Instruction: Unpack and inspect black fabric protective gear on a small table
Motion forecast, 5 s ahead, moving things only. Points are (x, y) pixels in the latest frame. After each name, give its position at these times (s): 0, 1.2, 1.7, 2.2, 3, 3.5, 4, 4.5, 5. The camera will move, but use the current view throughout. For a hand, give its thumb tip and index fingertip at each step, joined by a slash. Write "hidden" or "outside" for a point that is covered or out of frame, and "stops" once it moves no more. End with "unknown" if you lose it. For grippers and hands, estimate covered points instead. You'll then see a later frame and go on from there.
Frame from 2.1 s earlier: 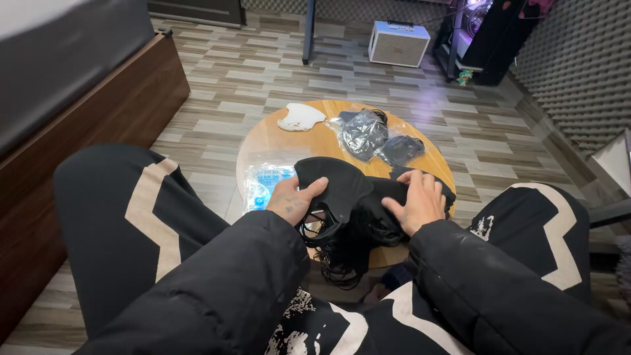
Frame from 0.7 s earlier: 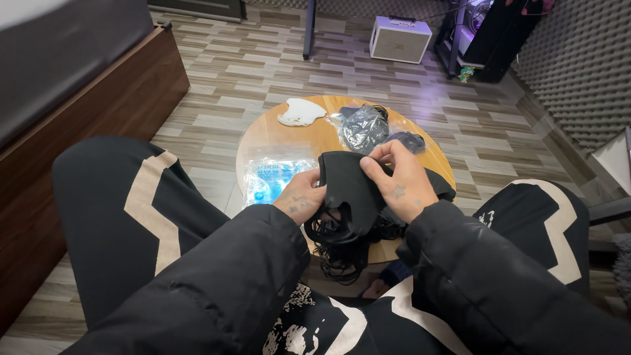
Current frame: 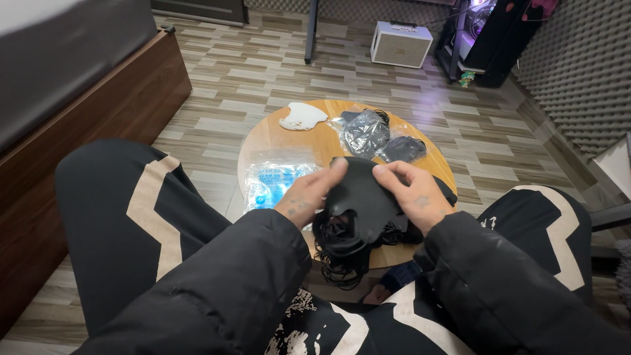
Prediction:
stack of black face masks: (359, 195) (370, 174) (404, 172) (403, 173) (400, 169) (386, 161) (377, 175) (422, 115) (364, 176)
clear plastic bag: (274, 182) (274, 182) (274, 182) (286, 188) (279, 138) (343, 124) (351, 138) (357, 155) (367, 183)
left hand: (347, 162)/(344, 166) (348, 170)/(342, 170) (276, 190)/(245, 193) (256, 197)/(240, 194) (277, 151)/(267, 134) (328, 154)/(320, 123) (336, 130)/(333, 131) (352, 155)/(344, 136) (373, 161)/(372, 144)
right hand: (373, 170)/(372, 175) (370, 171)/(374, 173) (413, 166)/(413, 172) (409, 169)/(410, 176) (410, 167)/(407, 173) (394, 162)/(399, 170) (381, 176)/(380, 162) (427, 114)/(432, 100) (381, 175)/(376, 166)

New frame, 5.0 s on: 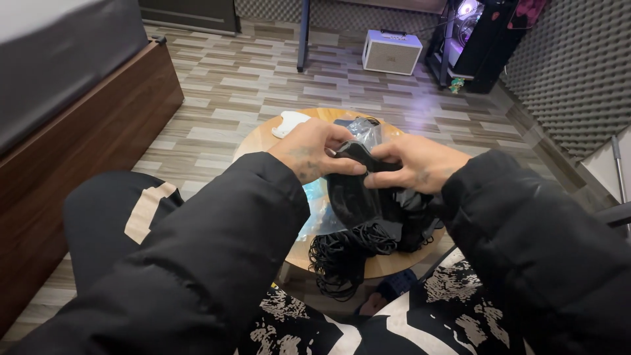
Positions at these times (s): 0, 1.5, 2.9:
stack of black face masks: (355, 185) (349, 184) (369, 157)
clear plastic bag: (355, 195) (354, 184) (368, 142)
left hand: (364, 170)/(362, 154) (352, 176)/(342, 170) (341, 146)/(338, 150)
right hand: (372, 183)/(367, 174) (367, 175)/(371, 184) (389, 165)/(394, 170)

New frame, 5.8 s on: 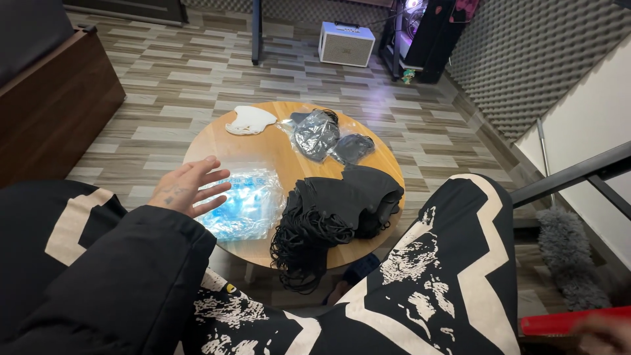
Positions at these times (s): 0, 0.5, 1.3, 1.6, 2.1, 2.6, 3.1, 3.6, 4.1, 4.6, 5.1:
stack of black face masks: hidden hidden (337, 188) (343, 180) (285, 182) (261, 173) (251, 167) (263, 172) (285, 184) (295, 189) (315, 191)
black face mask: hidden hidden hidden hidden hidden hidden (332, 189) (342, 177) (290, 185) hidden hidden
left hand: (215, 157)/(218, 165) (240, 171)/(238, 174) (260, 182)/(259, 185) (267, 177)/(265, 180) (291, 166)/(289, 171) (254, 165)/(249, 170) (240, 161)/(234, 167) (254, 164)/(253, 170) (273, 169)/(273, 180) (268, 148)/(286, 178) (263, 155)/(270, 162)
right hand: (571, 324)/(602, 335) (397, 158)/(400, 150) (344, 192)/(356, 176) (353, 169)/(360, 166) (296, 160)/(294, 155) (342, 198)/(354, 178) (337, 199)/(352, 191) (364, 169)/(369, 166) (308, 175)/(312, 172) (315, 170)/(322, 168) (332, 174)/(326, 176)

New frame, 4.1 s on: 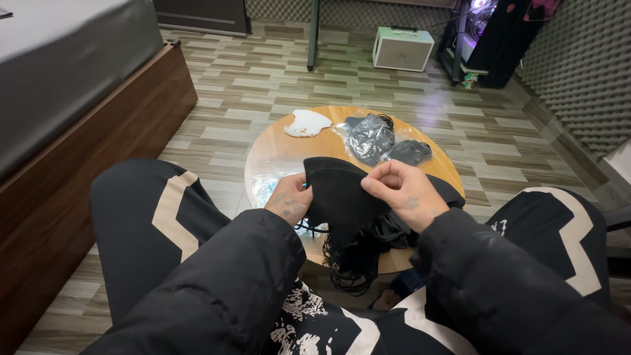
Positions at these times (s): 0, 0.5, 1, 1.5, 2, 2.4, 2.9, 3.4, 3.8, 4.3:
stack of black face masks: (340, 190) (349, 196) (368, 200) (357, 199) (330, 190) (334, 190) (333, 190) (329, 183) (348, 200) (353, 204)
black face mask: hidden hidden hidden hidden hidden (387, 200) (403, 197) (374, 212) (350, 200) hidden
left hand: (330, 175)/(328, 186) (328, 155)/(341, 185) (323, 162)/(327, 169) (346, 171)/(349, 181) (332, 179)/(324, 190) (335, 180)/(328, 188) (336, 180)/(328, 189) (335, 179)/(327, 190) (350, 182)/(346, 191) (349, 177)/(351, 191)
right hand: (364, 183)/(368, 181) (371, 179)/(377, 177) (388, 184)/(380, 186) (378, 179)/(368, 179) (394, 203)/(405, 187) (392, 211)/(413, 191) (421, 189)/(425, 180) (400, 191)/(391, 184) (375, 187)/(379, 185) (372, 188)/(378, 182)

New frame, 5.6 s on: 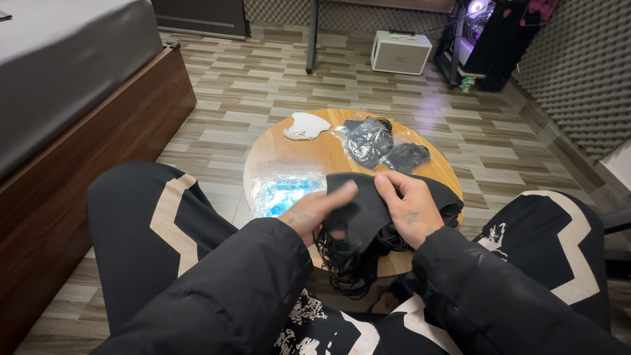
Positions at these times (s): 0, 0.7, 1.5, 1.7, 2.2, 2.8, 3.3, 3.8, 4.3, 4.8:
stack of black face masks: (359, 205) (337, 192) (339, 192) (338, 191) (337, 190) (351, 200) (355, 205) (356, 202) (351, 199) (333, 194)
black face mask: hidden (388, 205) (398, 201) (399, 199) (400, 205) (352, 200) hidden hidden hidden hidden
left hand: (359, 187)/(361, 198) (336, 186)/(331, 190) (337, 187)/(332, 190) (337, 185)/(333, 190) (337, 184)/(333, 189) (355, 189)/(354, 196) (351, 178)/(352, 188) (329, 164)/(339, 165) (351, 186)/(349, 198) (328, 184)/(325, 195)
right hand: (377, 176)/(366, 185) (389, 215)/(406, 191) (415, 190)/(415, 186) (418, 183)/(417, 179) (410, 182)/(404, 177) (370, 186)/(377, 187) (374, 183)/(370, 192) (375, 184)/(364, 193) (374, 165)/(370, 177) (393, 214)/(407, 192)

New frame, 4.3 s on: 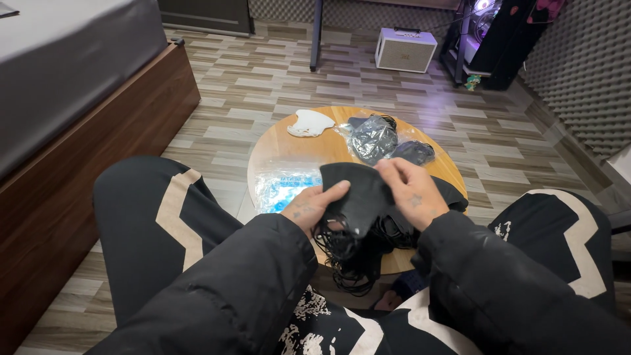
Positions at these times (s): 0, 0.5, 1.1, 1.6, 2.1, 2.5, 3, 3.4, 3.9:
stack of black face masks: (355, 195) (337, 190) (338, 190) (338, 189) (332, 177) (350, 194) (355, 201) (358, 201) (360, 198)
black face mask: hidden (388, 200) (396, 195) (407, 192) (372, 192) (352, 194) hidden hidden hidden
left hand: (355, 183)/(353, 194) (331, 181)/(328, 191) (332, 180)/(329, 189) (330, 179)/(328, 190) (336, 172)/(334, 183) (337, 164)/(338, 182) (350, 176)/(351, 189) (330, 160)/(340, 160) (361, 187)/(358, 197)
right hand: (378, 162)/(374, 174) (396, 212)/(411, 190) (404, 202)/(420, 185) (430, 180)/(434, 177) (398, 171)/(393, 164) (366, 181)/(375, 177) (371, 178)/(369, 180) (374, 179)/(365, 191) (378, 162)/(375, 181)

